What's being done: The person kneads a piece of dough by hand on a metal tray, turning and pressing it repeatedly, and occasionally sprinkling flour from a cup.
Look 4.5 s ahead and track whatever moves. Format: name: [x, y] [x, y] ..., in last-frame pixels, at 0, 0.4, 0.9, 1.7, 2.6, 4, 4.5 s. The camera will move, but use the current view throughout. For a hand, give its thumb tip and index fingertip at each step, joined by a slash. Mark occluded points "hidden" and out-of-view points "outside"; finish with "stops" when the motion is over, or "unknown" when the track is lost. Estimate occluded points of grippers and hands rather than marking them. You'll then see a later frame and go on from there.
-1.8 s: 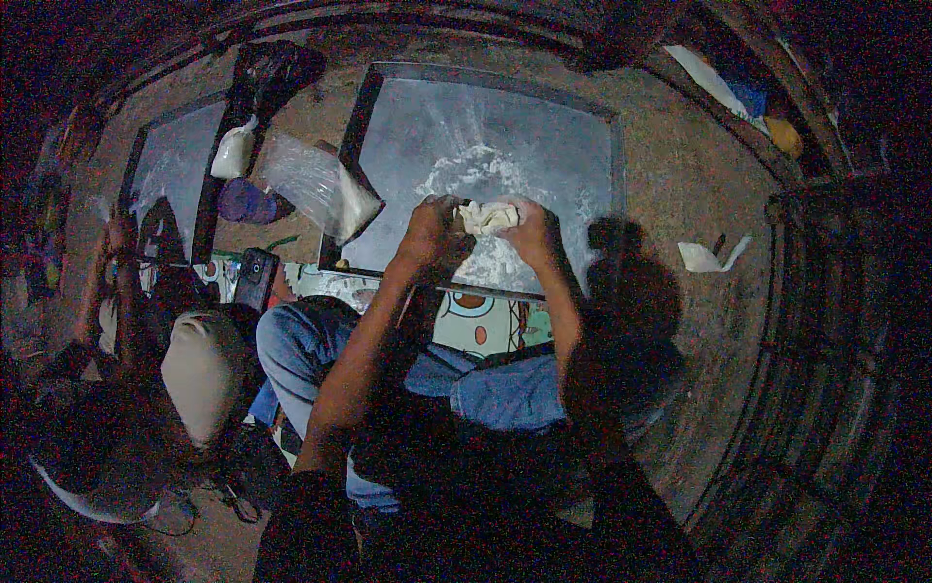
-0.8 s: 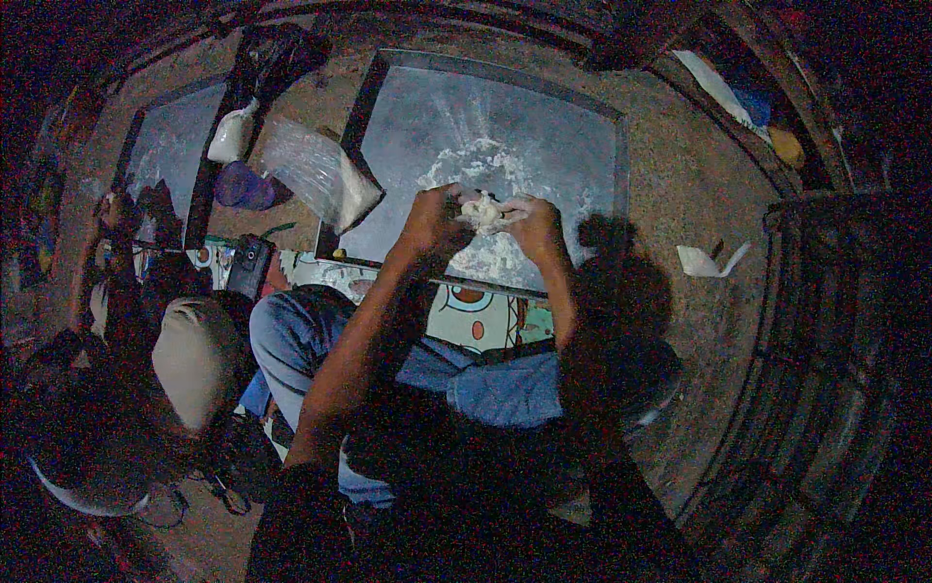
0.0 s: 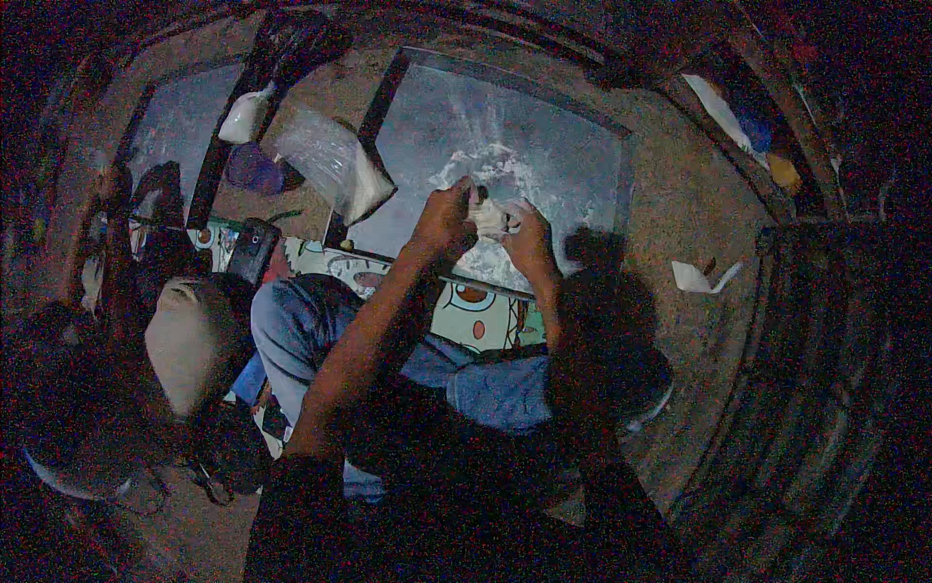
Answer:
pale lump of dough: [491, 219] [494, 213] [493, 214] [499, 198] [476, 194] [486, 204] [476, 204]
left hand: [474, 225]/[474, 201] [476, 227]/[473, 202] [472, 223]/[473, 206] [484, 207]/[487, 198] [475, 195]/[475, 193] [480, 211]/[479, 187] [462, 188]/[464, 184]
right hand: [495, 235]/[503, 206] [501, 227]/[509, 198] [499, 225]/[510, 205] [492, 203]/[503, 190] [501, 191]/[511, 180] [503, 206]/[499, 188] [482, 220]/[487, 202]

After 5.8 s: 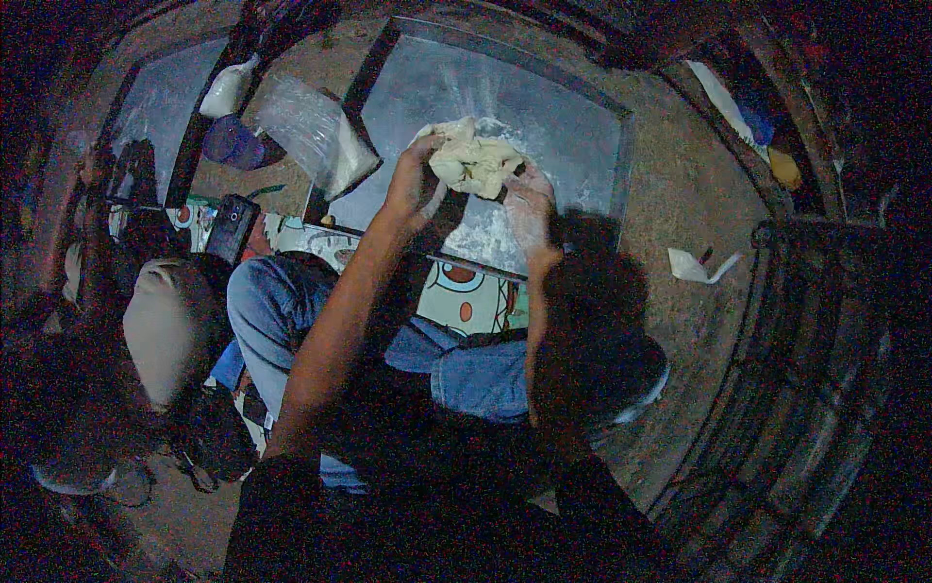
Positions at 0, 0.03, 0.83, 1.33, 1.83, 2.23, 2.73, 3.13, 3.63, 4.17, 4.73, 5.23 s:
pale lump of dough: [473, 160] [471, 160] [446, 173] [474, 184] [471, 179] [526, 176] [518, 172] [494, 162] [424, 175] [471, 178] [477, 178] [463, 151]
left hand: [439, 139]/[458, 127] [438, 138]/[455, 125] [464, 156]/[461, 155] [465, 171]/[473, 164] [455, 179]/[440, 145] [464, 174]/[459, 160] [475, 181]/[460, 148] [475, 175]/[466, 146] [419, 141]/[429, 146] [437, 134]/[463, 135] [479, 170]/[475, 135] [448, 147]/[433, 132]
right hand: [502, 178]/[502, 148] [501, 177]/[503, 148] [487, 171]/[487, 169] [500, 165]/[470, 155] [457, 196]/[466, 165] [503, 174]/[499, 170] [502, 174]/[504, 156] [506, 170]/[505, 153] [450, 193]/[451, 186] [466, 179]/[450, 171] [466, 192]/[472, 171] [496, 179]/[519, 146]

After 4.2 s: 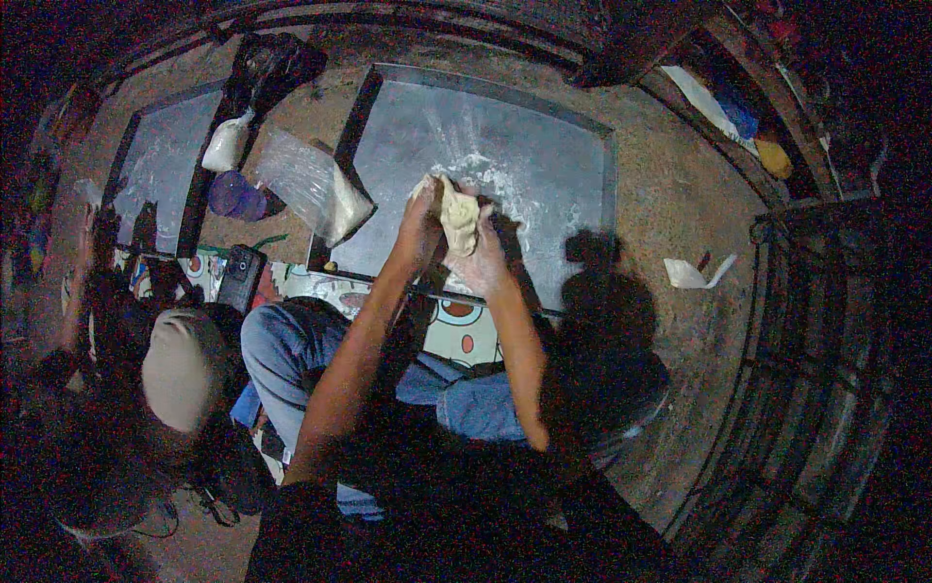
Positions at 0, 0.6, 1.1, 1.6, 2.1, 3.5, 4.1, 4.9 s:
pale lump of dough: [457, 216] [463, 215] [446, 190] [477, 215] [500, 224] [446, 215] [491, 215] [412, 213]
left hand: [418, 178]/[444, 175] [462, 208]/[455, 174] [431, 188]/[417, 175] [480, 222]/[477, 203] [498, 235]/[479, 204] [419, 179]/[432, 198] [478, 208]/[474, 204] [395, 175]/[414, 187]
right hand: [452, 217]/[438, 210] [455, 229]/[459, 208] [479, 214]/[500, 179] [484, 208]/[486, 198] [518, 195]/[514, 202] [471, 197]/[474, 198] [512, 199]/[514, 203] [462, 207]/[484, 190]

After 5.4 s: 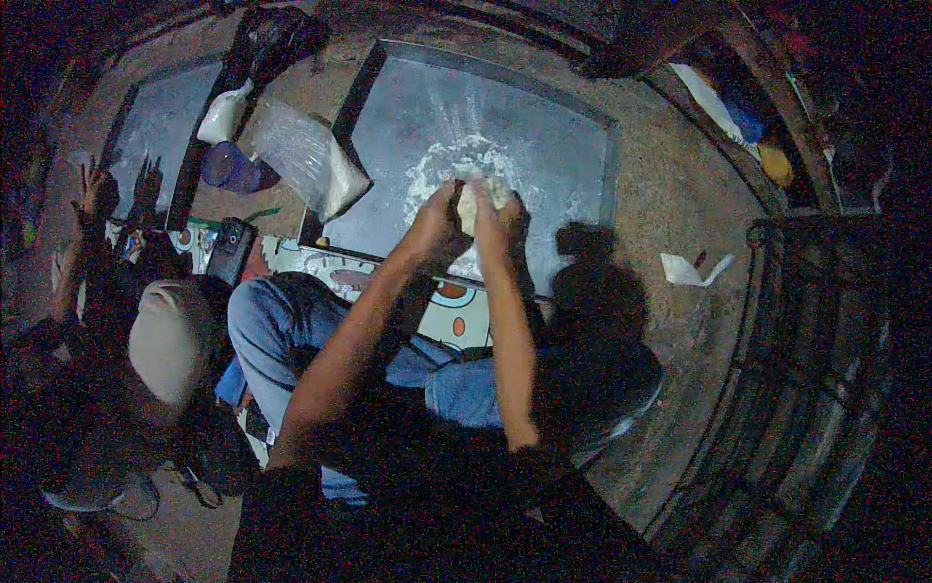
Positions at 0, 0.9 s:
left hand: [462, 190]/[477, 195] [472, 208]/[468, 189]
right hand: [473, 185]/[481, 191] [498, 188]/[507, 160]

